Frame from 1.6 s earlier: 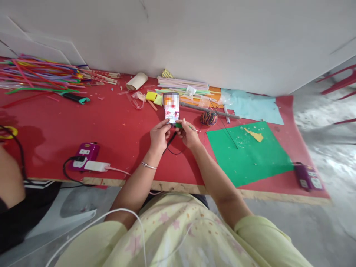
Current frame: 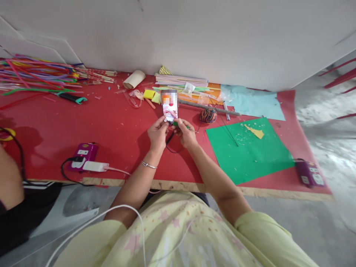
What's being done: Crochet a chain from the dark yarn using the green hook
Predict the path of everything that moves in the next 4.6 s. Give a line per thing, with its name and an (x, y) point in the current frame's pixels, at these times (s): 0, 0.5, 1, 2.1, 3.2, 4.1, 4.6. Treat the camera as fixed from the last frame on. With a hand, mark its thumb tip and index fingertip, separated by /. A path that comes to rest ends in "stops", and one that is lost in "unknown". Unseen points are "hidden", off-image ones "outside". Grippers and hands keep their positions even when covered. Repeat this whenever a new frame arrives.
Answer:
green crochet hook: (180, 125) (180, 130) (167, 112) (180, 131) (172, 114) (185, 123) (188, 127)
dark yarn chain: (170, 125) (169, 127) (160, 113) (169, 126) (166, 121) (172, 126) (173, 127)
left hand: (170, 121)/(168, 116) (167, 121)/(163, 114) (159, 110)/(155, 107) (170, 123)/(165, 117) (166, 114)/(162, 110) (172, 119)/(168, 118) (173, 124)/(171, 119)
right hand: (179, 120)/(175, 121) (174, 124)/(171, 124) (166, 108)/(161, 109) (176, 130)/(172, 123) (176, 105)/(171, 111) (185, 118)/(177, 117) (187, 124)/(180, 121)

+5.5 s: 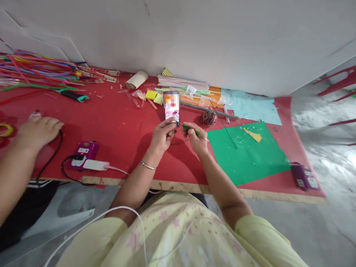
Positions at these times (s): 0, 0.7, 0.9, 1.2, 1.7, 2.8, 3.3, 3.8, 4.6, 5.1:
green crochet hook: (192, 131) (197, 135) (198, 135) (198, 136) (200, 136) (198, 138) (199, 139) (198, 136) stops
right hand: (189, 129)/(184, 123) (190, 135)/(186, 129) (188, 135)/(186, 130) (188, 135)/(185, 132) (191, 134)/(188, 131) (189, 136)/(186, 133) (189, 137)/(186, 133) (190, 134)/(187, 131) stops

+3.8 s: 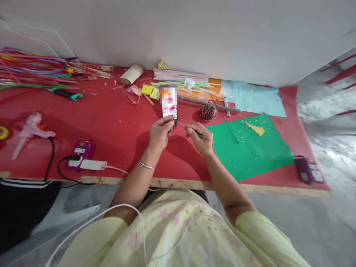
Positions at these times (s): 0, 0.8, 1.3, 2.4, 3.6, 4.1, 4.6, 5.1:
right hand: (188, 130)/(185, 127) (188, 130)/(185, 127) (189, 129)/(187, 126) (186, 133)/(183, 129) (184, 131)/(183, 124) (182, 127)/(179, 123) (186, 125)/(182, 124) (187, 127)/(183, 125)

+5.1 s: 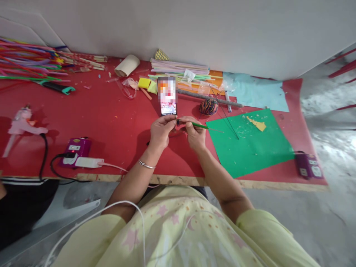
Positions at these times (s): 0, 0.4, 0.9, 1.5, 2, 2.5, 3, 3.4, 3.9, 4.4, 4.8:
right hand: (186, 123)/(182, 121) (187, 123)/(182, 122) (187, 123)/(183, 121) (188, 121)/(182, 120) (187, 123)/(182, 120) (188, 122)/(183, 121) (185, 124)/(183, 123) (183, 125)/(182, 123) (182, 129)/(180, 124) (182, 128)/(180, 124) (180, 130)/(178, 125)

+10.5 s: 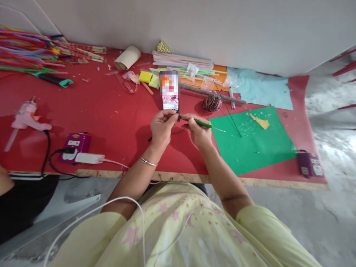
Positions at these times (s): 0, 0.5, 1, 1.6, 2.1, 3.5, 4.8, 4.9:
green crochet hook: (202, 124) (199, 130) (198, 130) (202, 123) stops
right hand: (188, 120)/(185, 117) (183, 125)/(181, 120) (183, 125)/(181, 121) (189, 118)/(185, 118) (190, 118)/(186, 117) (191, 116)/(188, 116) (188, 119)/(187, 117) (188, 119)/(186, 117)

